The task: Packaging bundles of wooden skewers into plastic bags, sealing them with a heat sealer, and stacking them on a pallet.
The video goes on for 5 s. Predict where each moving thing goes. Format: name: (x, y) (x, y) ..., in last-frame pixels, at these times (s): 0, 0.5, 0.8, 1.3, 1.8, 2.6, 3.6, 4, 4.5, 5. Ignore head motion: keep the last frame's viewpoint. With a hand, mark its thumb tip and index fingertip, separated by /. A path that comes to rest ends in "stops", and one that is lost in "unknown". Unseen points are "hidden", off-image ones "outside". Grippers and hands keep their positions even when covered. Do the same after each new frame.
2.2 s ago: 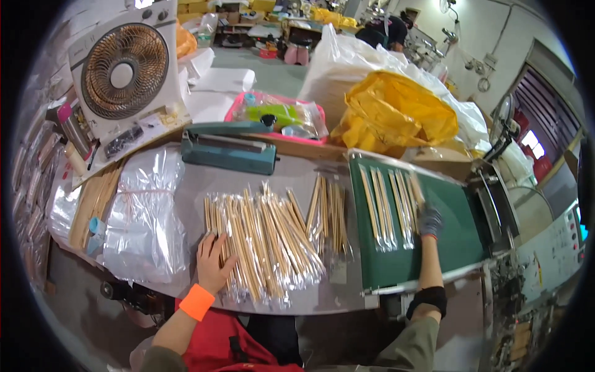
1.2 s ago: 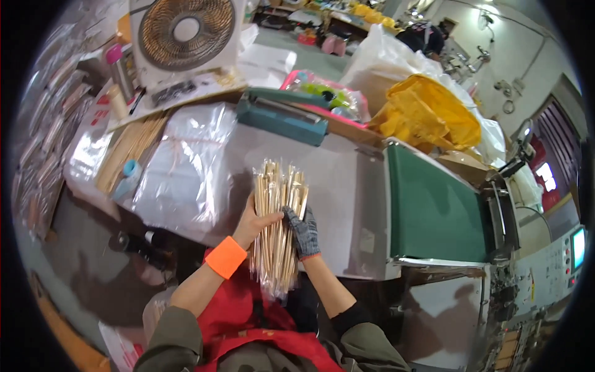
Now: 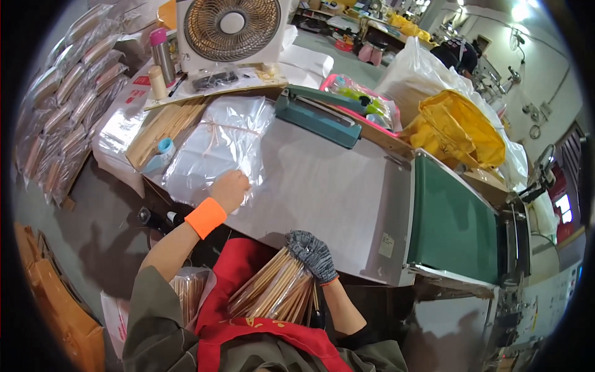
bundle of wrapped wooden skewers: (279, 290) (270, 289) (274, 294) (283, 282) (280, 270) (358, 206) (307, 191) (303, 164) (311, 158) (292, 178)
small clear plastic bag: (232, 158) (251, 192) (274, 210) (294, 249) (284, 253) (359, 198) (310, 180) (305, 159) (312, 155) (293, 175)
teal heat sealer: (319, 118) (319, 118) (319, 118) (319, 118) (319, 118) (319, 118) (313, 107) (311, 108) (311, 112) (317, 116)
large translucent sack of skewer packs: (189, 293) (189, 293) (189, 293) (189, 293) (189, 293) (189, 293) hidden hidden (182, 276) (167, 313)
left hand: (251, 190)/(247, 188) (251, 228)/(253, 229) (271, 284)/(272, 283) (268, 264)/(262, 253) (258, 299)/(261, 296) (362, 143)/(357, 142) (316, 155)/(316, 152) (311, 126)/(312, 133) (195, 300)/(187, 289) (219, 334)/(217, 319)
right hand: (291, 245)/(288, 238) (264, 240)/(260, 233) (268, 264)/(277, 243) (305, 285)/(309, 272) (290, 313)/(288, 308) (388, 247)/(390, 234) (354, 105)/(360, 97) (350, 97)/(354, 93) (359, 117)/(363, 111) (303, 179)/(298, 171)

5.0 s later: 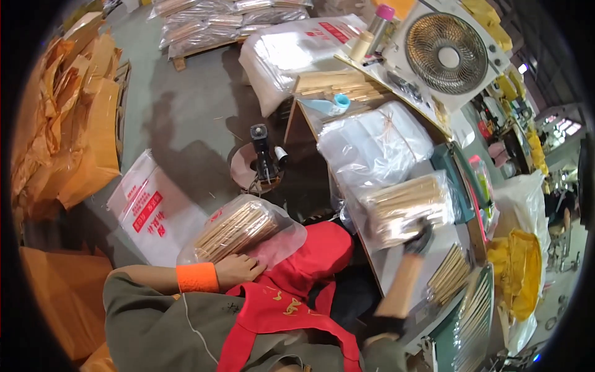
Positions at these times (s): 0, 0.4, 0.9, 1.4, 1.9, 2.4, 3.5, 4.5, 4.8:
bundle of wrapped wooden skewers: (406, 208) (269, 211) hidden hidden hidden hidden hidden hidden hidden
small clear plastic bag: (409, 206) (268, 209) hidden hidden hidden hidden hidden hidden hidden
large translucent sack of skewer packs: (240, 232) (239, 232) (261, 186) (263, 174) (191, 198) (169, 202) (172, 206) (169, 211) (162, 218)
black and yellow handheld bag stitcher: (266, 158) (266, 158) (266, 158) (266, 158) (266, 158) (263, 154) (201, 117) (186, 136) (172, 148)
left hand: (250, 278)/(261, 265) (201, 281)/(202, 273) (207, 196)/(210, 196) (175, 183)/(180, 179) (150, 249)/(146, 247) (219, 161)/(216, 155) (211, 155)/(211, 146) (184, 189)/(181, 188) (177, 198)/(175, 193)
right hand: (422, 218)/(420, 209) (241, 232)/(233, 219) (283, 188)/(284, 188) (342, 178)/(341, 179) (239, 155)/(240, 156) (270, 163)/(278, 159) (202, 120)/(202, 114) (181, 137)/(181, 132) (165, 151)/(167, 148)

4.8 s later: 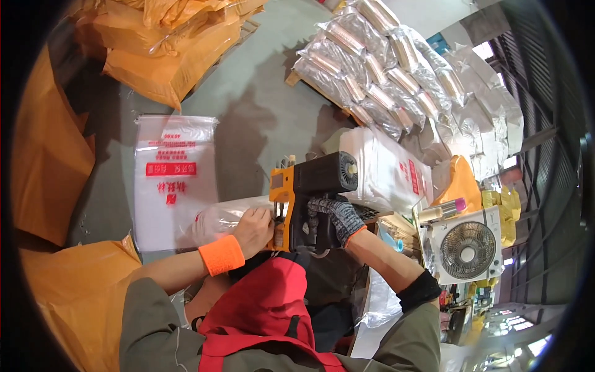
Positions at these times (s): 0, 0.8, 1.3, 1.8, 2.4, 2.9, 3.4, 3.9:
large translucent sack of skewer packs: (223, 221) (218, 224) (239, 223) (257, 222) (245, 233) (258, 200) (332, 17) outside
black and yellow handheld bag stitcher: (311, 199) (270, 199) (257, 197) (336, 165) (297, 231) (308, 228) stops
left hand: (269, 230)/(268, 223) (208, 231)/(206, 227) (214, 219)/(217, 204) (176, 236)/(182, 241) (194, 286)/(196, 297) (195, 239)/(200, 259) outside outside
right hand: (313, 202)/(314, 200) (276, 200)/(275, 200) (263, 203)/(264, 211) (328, 190)/(338, 175) (302, 243)/(305, 234) (293, 203)/(288, 206) (321, 46)/(318, 35) outside

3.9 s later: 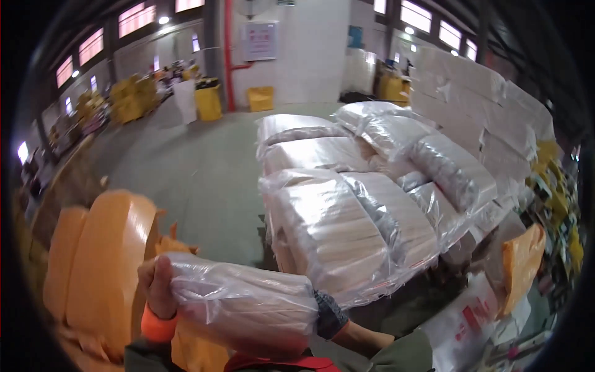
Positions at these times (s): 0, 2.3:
large translucent sack of skewer packs: (242, 305) (336, 264)
left hand: (160, 259)/(172, 276) (370, 203)/(381, 198)
right hand: (295, 314)/(291, 290) (326, 369)/(324, 365)

